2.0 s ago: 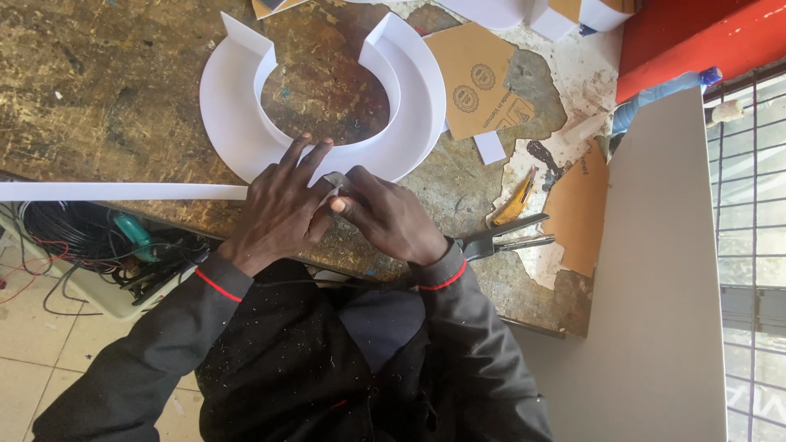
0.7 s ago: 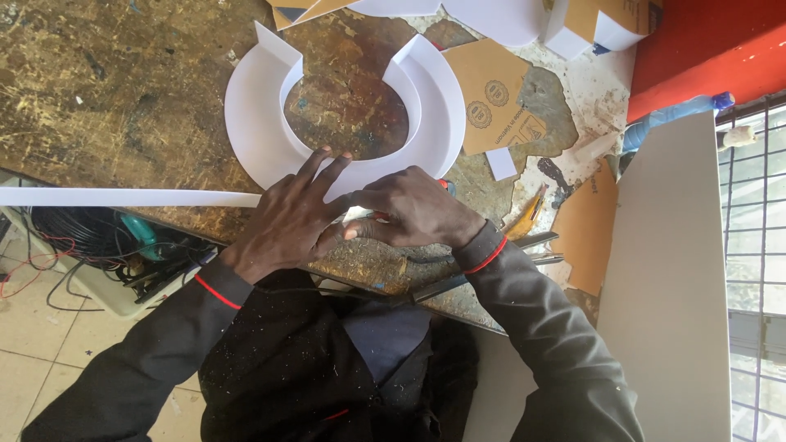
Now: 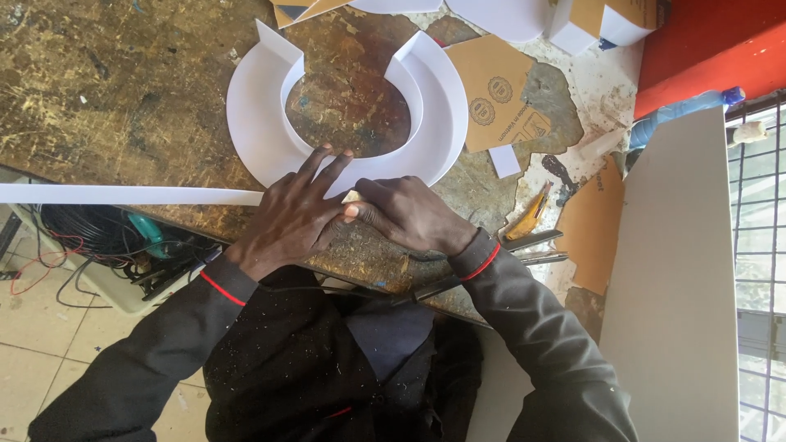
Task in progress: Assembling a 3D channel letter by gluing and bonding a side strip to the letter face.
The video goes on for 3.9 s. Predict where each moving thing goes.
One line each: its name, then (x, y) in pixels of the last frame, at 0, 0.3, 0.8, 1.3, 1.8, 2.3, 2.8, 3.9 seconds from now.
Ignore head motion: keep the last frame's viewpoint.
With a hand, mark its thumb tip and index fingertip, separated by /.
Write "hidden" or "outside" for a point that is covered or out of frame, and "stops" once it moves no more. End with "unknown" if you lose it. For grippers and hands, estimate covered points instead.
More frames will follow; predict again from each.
long white side strip: (196, 195) (194, 196) (194, 196) (193, 196) (199, 197) (215, 198) (223, 199) (215, 199)
red utility knife: (359, 196) (357, 197) (354, 194) (350, 193) (496, 214) (582, 209) (612, 223) (632, 214)
left hand: (353, 214)/(348, 205) (353, 212)/(353, 201) (356, 214)/(352, 200) (356, 214)/(357, 199) (352, 215)/(356, 196) (353, 212)/(352, 194) (349, 207)/(356, 189) (355, 214)/(352, 194)
right hand: (354, 207)/(358, 210) (353, 206)/(361, 213) (353, 195)/(360, 213) (349, 191)/(360, 217) (480, 147)/(471, 170) (531, 140)/(535, 156) (543, 148)/(544, 153) (516, 164)/(560, 116)

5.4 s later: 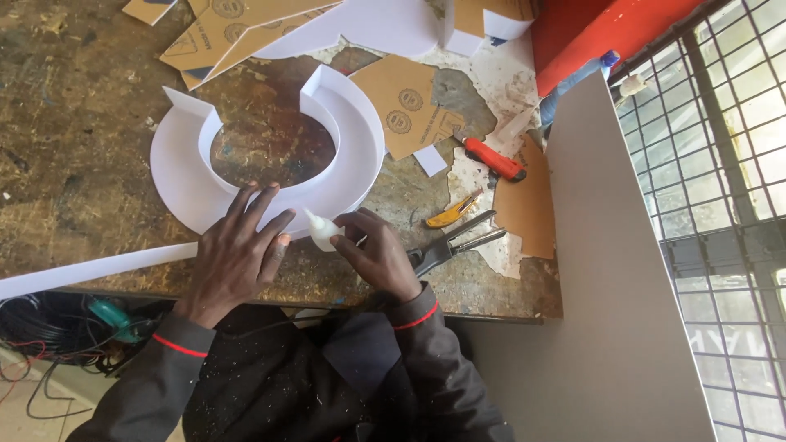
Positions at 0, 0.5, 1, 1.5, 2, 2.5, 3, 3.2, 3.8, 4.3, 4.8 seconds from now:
white C-shaped channel letter: (276, 203) (276, 203) (276, 203) (265, 211) (259, 222) (263, 221) (255, 213) stops
long white side strip: (141, 258) (146, 258) (130, 262) (56, 268) (81, 302) (94, 290) (117, 295) (110, 307) (105, 303) (111, 297) (122, 288)
small white glue bottle: (324, 231) (398, 185) stops
black corded heat-bending tongs: (435, 253) (435, 253) (435, 253) (435, 253) (435, 253) (435, 253) (413, 270) (462, 250) (308, 205) (307, 205) (290, 197)
left hand: (285, 236)/(292, 215) (285, 244)/(285, 226) (252, 250)/(281, 230) (224, 260)/(238, 222) (214, 272)/(233, 254) (226, 264)/(229, 254) (243, 254)/(247, 250) (240, 255)/(247, 250) (250, 256)/(251, 243) (235, 261)/(254, 247) (237, 255)/(247, 256)
right hand: (335, 238)/(336, 223) (407, 191)/(411, 181) (352, 196)/(336, 182) (299, 192)/(280, 192) (295, 193)/(280, 199) (376, 303)/(348, 234) (382, 280)/(384, 244) (449, 272)/(476, 182) (272, 199)/(292, 183) (262, 197)/(286, 185) (247, 215)/(274, 197)

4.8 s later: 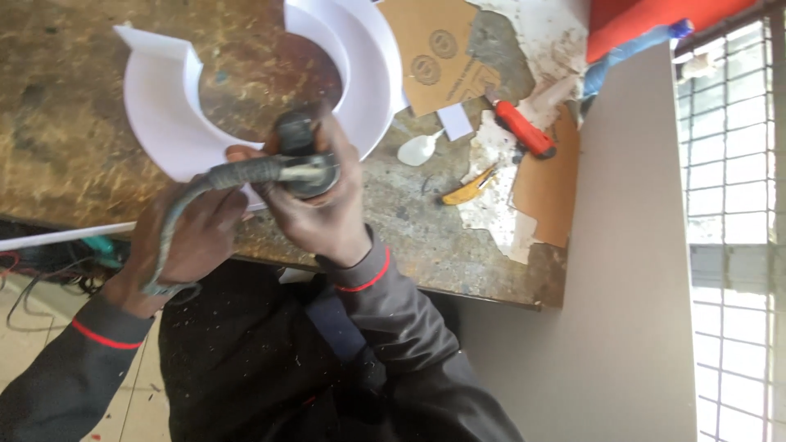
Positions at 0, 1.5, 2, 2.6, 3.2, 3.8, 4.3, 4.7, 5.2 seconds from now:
long white side strip: (92, 231) (103, 222) (103, 223) (97, 226) (88, 229) (34, 219) (53, 224) (49, 226) (50, 232)
black corded heat-bending tongs: (298, 160) (299, 149) (301, 149) (301, 155) (354, 156) (353, 153) (363, 151) (358, 151) (315, 165)
left hand: (228, 205)/(239, 207) (225, 201)/(265, 185) (222, 199)/(255, 182) (235, 204)/(252, 196) (233, 210)/(242, 206) (198, 223)/(219, 180) (211, 221)/(221, 198) (211, 216)/(221, 197) (221, 218)/(216, 190)
right hand: (242, 173)/(277, 155) (234, 156)/(278, 154) (233, 151)/(260, 114) (234, 158)/(253, 139) (312, 141)/(319, 112) (301, 138)/(322, 127) (313, 141)/(331, 125) (311, 143)/(334, 121) (258, 152)/(268, 136)

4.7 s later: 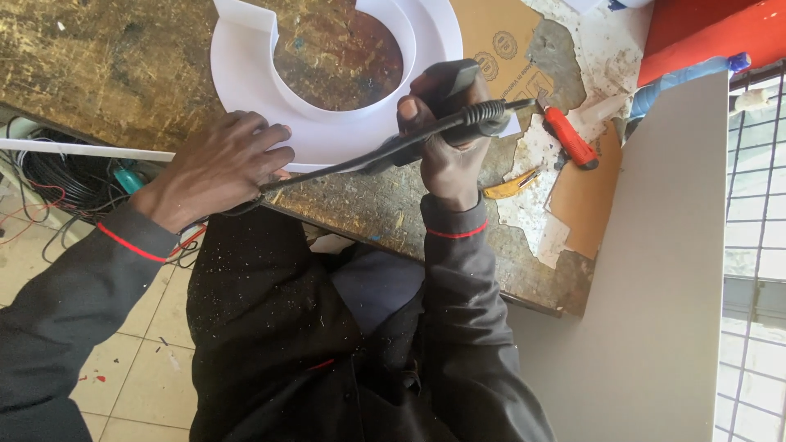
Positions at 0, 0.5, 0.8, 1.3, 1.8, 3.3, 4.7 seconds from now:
long white side strip: (135, 153) (136, 158) (136, 157) (137, 151) (131, 144) (141, 153) (113, 170)
black corded heat-bending tongs: (445, 117) (408, 121) (409, 119) (435, 114) (435, 120) (464, 105) (376, 127)
left hand: (271, 172)/(283, 156) (280, 175)/(282, 148) (271, 180)/(285, 157) (242, 170)/(285, 162) (235, 176)/(289, 163) (263, 174)/(293, 170) (276, 191)/(294, 171)
right hand: (403, 103)/(424, 87) (358, 102)/(367, 90) (355, 100)/(372, 88) (386, 99)/(400, 94) (387, 102)/(402, 95) (445, 82)/(442, 63) (323, 113)/(340, 86)

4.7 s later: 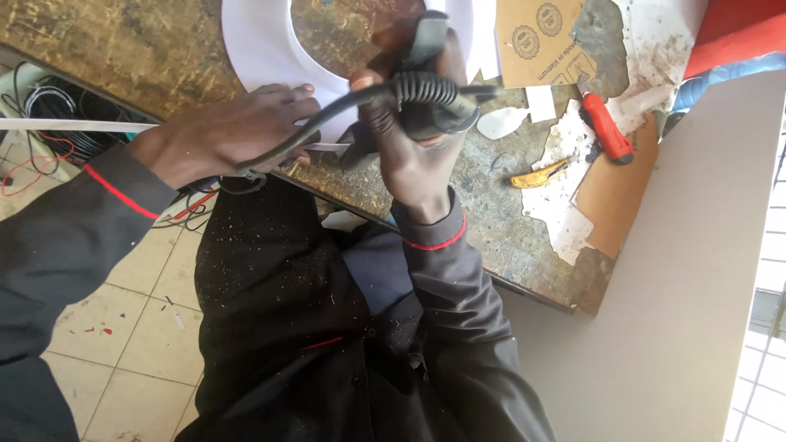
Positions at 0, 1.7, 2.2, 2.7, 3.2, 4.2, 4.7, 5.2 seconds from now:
long white side strip: (123, 126) hidden hidden (154, 105) (155, 101) (153, 94) stops
black corded heat-bending tongs: (420, 98) (299, 110) (327, 98) (447, 103) (512, 107) (497, 101) (488, 117) (489, 105)
left hand: (294, 161)/(314, 141) (298, 101)/(291, 97) unknown
right hand: (362, 78)/(384, 47) (314, 101)/(336, 63) (334, 85)/(348, 59) (404, 91)/(432, 61) (472, 88)/(474, 74) (448, 74)/(459, 78) (442, 91)/(458, 86) (432, 84)/(452, 76)

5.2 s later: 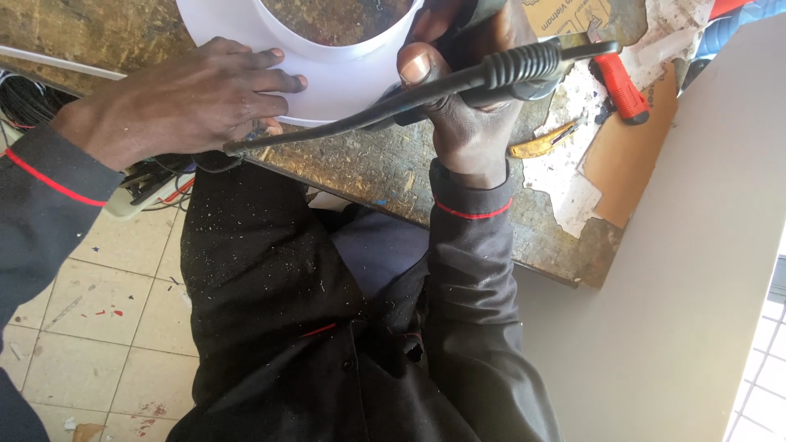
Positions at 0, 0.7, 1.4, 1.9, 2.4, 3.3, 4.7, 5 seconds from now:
long white side strip: (92, 70) (95, 75) (92, 73) (93, 72) (97, 73) (104, 80) (155, 84) (156, 83)
small white glue bottle: (506, 80) (506, 80) (506, 80) (506, 80) (506, 80) (469, 12) (378, 43) (376, 46)
black corded heat-bending tongs: (485, 68) (478, 77) (571, 212) (486, 178) (495, 163) stops
left hand: (237, 136)/(282, 113) (252, 124)/(280, 115) (253, 120)/(275, 116) (251, 118)/(279, 115) (256, 121)/(285, 114) (259, 129)/(279, 124) (279, 137)/(290, 108) (282, 134)/(291, 106)
right hand: (405, 49)/(432, 36) (404, 59)/(426, 31) (471, 164)/(548, 79) (399, 198)/(420, 117) (486, 111)/(536, 96) (463, 25)/outside (361, 45)/(377, 39) (357, 49)/(375, 41)

